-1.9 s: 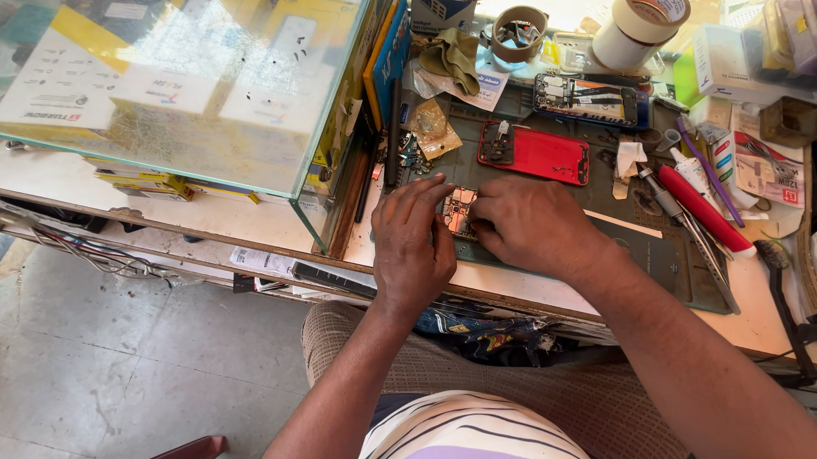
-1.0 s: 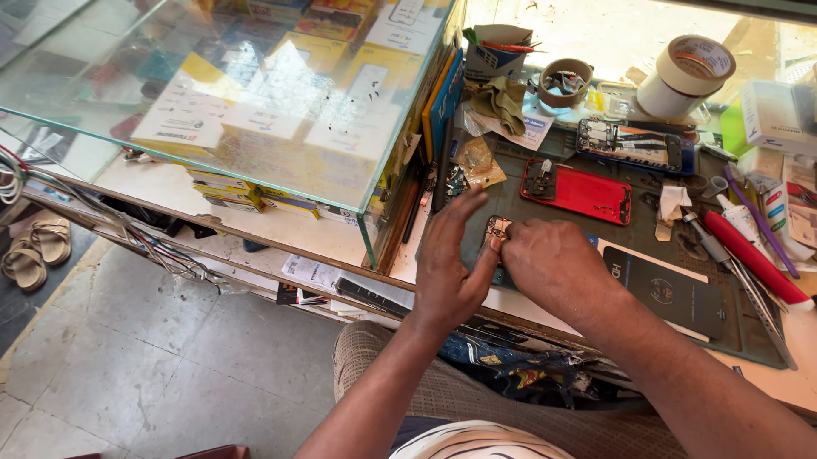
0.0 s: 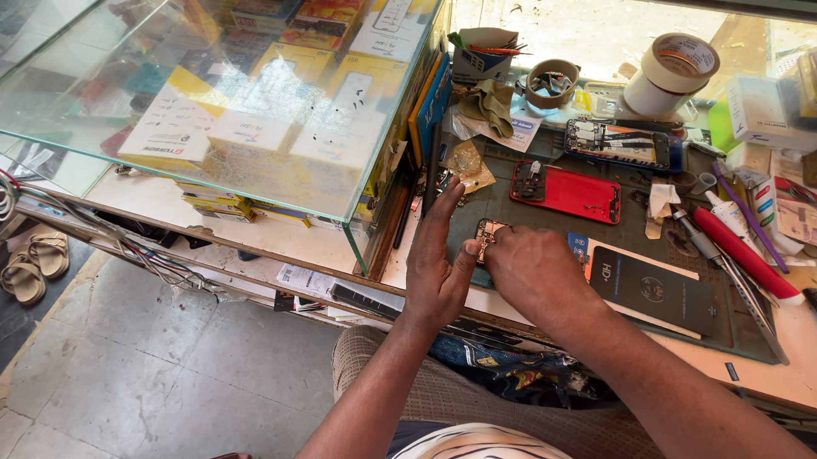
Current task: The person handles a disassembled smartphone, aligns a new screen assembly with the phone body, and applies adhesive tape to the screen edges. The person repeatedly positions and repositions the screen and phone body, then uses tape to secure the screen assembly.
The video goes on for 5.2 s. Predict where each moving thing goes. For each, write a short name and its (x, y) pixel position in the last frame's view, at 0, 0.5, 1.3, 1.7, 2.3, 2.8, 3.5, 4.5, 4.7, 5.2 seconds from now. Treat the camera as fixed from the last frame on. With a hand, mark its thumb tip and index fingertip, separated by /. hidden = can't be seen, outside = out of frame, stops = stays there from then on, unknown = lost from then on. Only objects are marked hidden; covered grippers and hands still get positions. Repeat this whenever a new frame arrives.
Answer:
disassembled phone body: (493, 242) (490, 241) (526, 247) (493, 233) (493, 233) (493, 233) (493, 233) (493, 233) (493, 233) (515, 231)
new screen assembly with flex cable: (652, 291) (652, 291) (645, 280) (682, 259) (690, 301) (662, 311) (661, 316) (666, 276) (659, 274) (625, 266)
left hand: (478, 238)/(456, 184) (478, 238)/(457, 187) (502, 254)/(498, 214) (519, 248)/(513, 206) (644, 201)/(649, 219) (604, 207)/(610, 240) (601, 209)/(611, 248) (627, 229)/(621, 240) (599, 232)/(592, 224) (563, 288)/(560, 254)
right hand: (503, 263)/(512, 264) (513, 267)/(521, 265) (642, 322)/(639, 253) (677, 314)/(680, 248) (734, 313)/(629, 272) (707, 311)/(619, 286) (704, 316)/(624, 298) (669, 293)/(660, 262) (659, 275)/(644, 254) (623, 275)/(625, 245)

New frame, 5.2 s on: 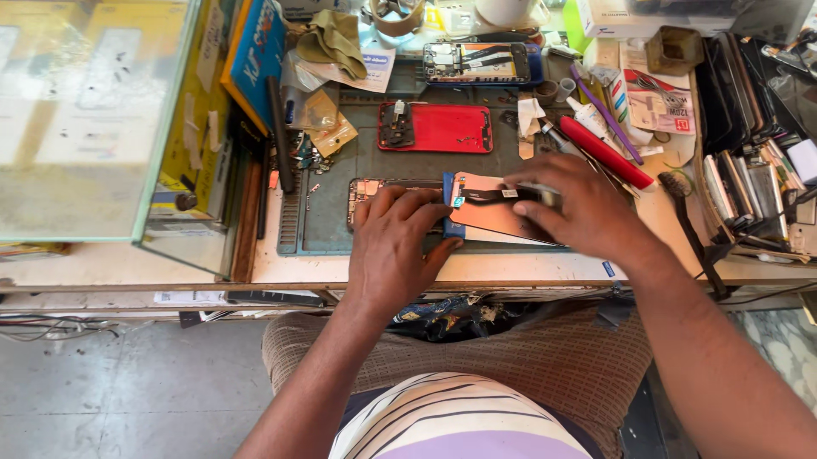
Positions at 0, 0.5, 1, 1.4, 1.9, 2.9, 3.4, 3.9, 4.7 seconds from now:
disassembled phone body: (393, 195) (395, 192) (411, 205) (406, 202) (408, 206) (438, 206) (432, 204) (450, 200) (450, 201)
new screen assembly with flex cable: (506, 208) (500, 201) (493, 39) (495, 47) (489, 52) stops
blue and white HD+ screen package: (479, 229) (476, 221) (471, 56) (472, 64) (481, 72) stops
left hand: (455, 244)/(445, 209) (453, 238)/(440, 206) (444, 231)/(432, 201) (439, 231)/(431, 204) (313, 256)/(321, 161) (382, 212)/(367, 164) (408, 222)/(374, 162) (380, 208)/(375, 178) (336, 224)/(332, 225)
right hand: (513, 213)/(511, 181) (509, 244)/(508, 178) (501, 82)/(501, 24) (501, 86)/(500, 15) (429, 233)/(421, 173) (451, 248)/(484, 204) (447, 248)/(473, 205) (455, 243)/(486, 199) (455, 239)/(490, 199)

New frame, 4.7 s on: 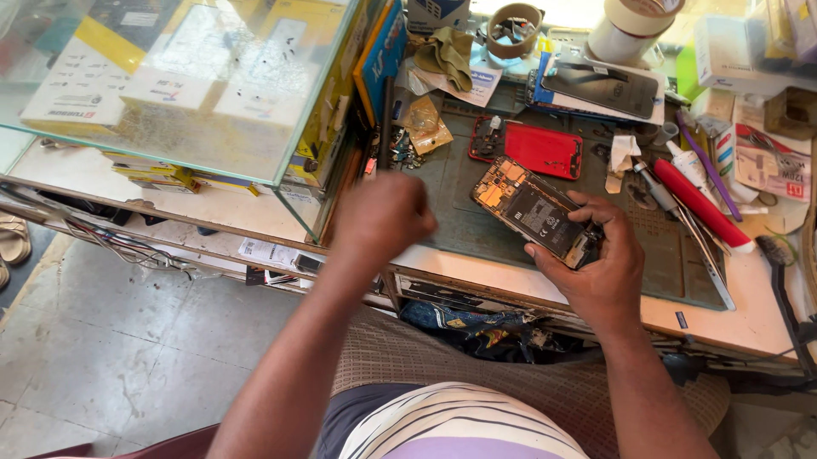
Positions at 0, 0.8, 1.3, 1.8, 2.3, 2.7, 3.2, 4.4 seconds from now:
disassembled phone body: (536, 212) (516, 224) (511, 217) stops
left hand: (422, 212)/(417, 213) (437, 194)/(437, 188) (441, 207)/(441, 201) (439, 209)/(440, 203) stops
right hand: (531, 249)/(575, 217) (519, 260)/(553, 232) (519, 252)/(538, 198) (511, 255)/(536, 183) (511, 251)/(535, 186) (512, 252)/(538, 186) (513, 255)/(539, 188) (512, 255)/(536, 194)

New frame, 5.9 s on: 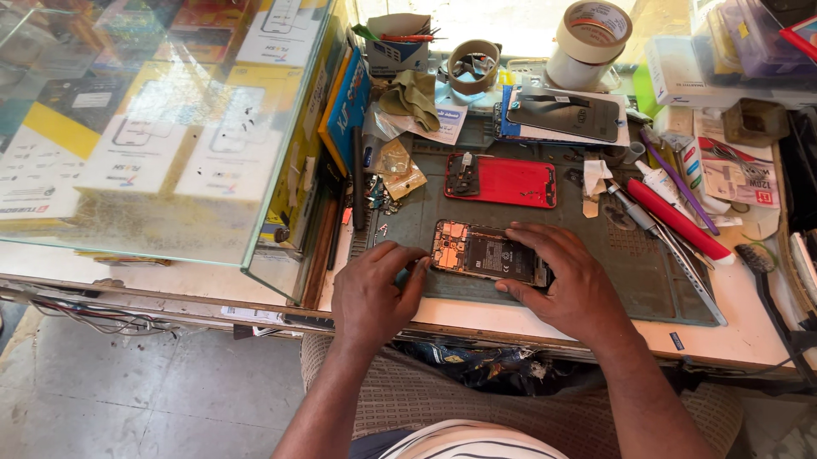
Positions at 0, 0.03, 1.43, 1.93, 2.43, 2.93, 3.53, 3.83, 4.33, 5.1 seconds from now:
disassembled phone body: (490, 255) (491, 255) (489, 255) (487, 255) (501, 252) (503, 245) (502, 254) (514, 256) (499, 246) (452, 232)
left hand: (424, 262)/(423, 257) (424, 263)/(423, 258) (424, 265)/(422, 260) (425, 264)/(424, 259) (448, 277)/(431, 234) (448, 260)/(438, 220) (469, 235)/(461, 210) (470, 207)/(468, 193) (490, 248)/(493, 198) (436, 237)/(451, 185)
right hand: (498, 291)/(511, 231) (498, 291)/(510, 231) (498, 290)/(510, 237) (498, 290)/(508, 241) (508, 283)/(533, 237) (511, 289)/(543, 235) (567, 256)/(540, 254) (566, 265)/(542, 259) (556, 266)/(520, 260) (597, 164)/(606, 149)

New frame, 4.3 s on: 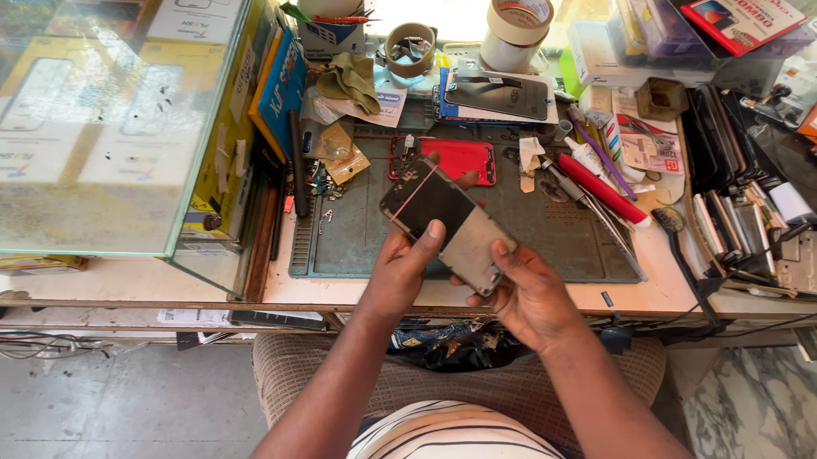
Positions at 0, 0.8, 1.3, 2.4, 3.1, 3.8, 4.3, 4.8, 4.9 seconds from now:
disassembled phone body: (448, 226) (401, 212) (411, 225) (430, 223) (422, 229) (424, 225) (420, 223) (414, 216) (412, 215)
new screen assembly with flex cable: (497, 96) (497, 96) (498, 97) (558, 58) (534, 46) (601, 10) (631, 211) (669, 264) (672, 266)
left hand: (438, 226)/(440, 177) (383, 215)/(399, 165) (403, 228)/(410, 173) (423, 228)/(424, 170) (416, 230)/(415, 169) (421, 236)/(418, 178) (412, 239)/(418, 180) (401, 238)/(415, 183) (401, 237)/(413, 182)
right hand: (503, 244)/(470, 240) (539, 144)/(546, 130) (528, 142)/(534, 87) (566, 60)/outside (525, 71)/outside (584, 74)/outside (627, 243)/(654, 179) (628, 310)/(668, 211) (626, 310)/(665, 216)

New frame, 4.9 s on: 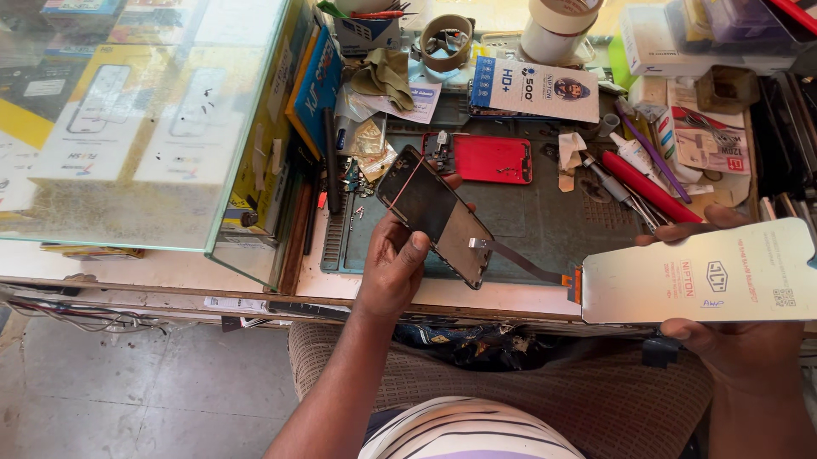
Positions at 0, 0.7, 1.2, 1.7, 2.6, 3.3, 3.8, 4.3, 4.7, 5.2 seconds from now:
disassembled phone body: (435, 217) (439, 216) (443, 220) (453, 226) (545, 255) (541, 250) (540, 256) (537, 262) (533, 258) (531, 260)
new screen assembly with flex cable: (700, 273) (703, 277) (685, 275) (645, 257) (592, 264) (590, 267) (582, 262) (577, 265) (558, 268) (548, 269)
left hand: (423, 239)/(437, 183) (430, 245)/(437, 178) (440, 252)/(438, 175) (453, 262)/(449, 183) (549, 297)/(542, 198) (548, 286)/(540, 203) (548, 293)/(540, 201) (538, 306)/(538, 215) (537, 301)/(536, 216) (539, 299)/(539, 221)
right hand: (663, 316)/(710, 214) (663, 320)/(703, 218) (647, 322)/(679, 216) (613, 313)/(641, 193) (576, 324)/(603, 212) (583, 322)/(595, 211) (570, 312)/(579, 201) (566, 314)/(569, 205) (547, 315)/(561, 208) (536, 319)/(556, 206)

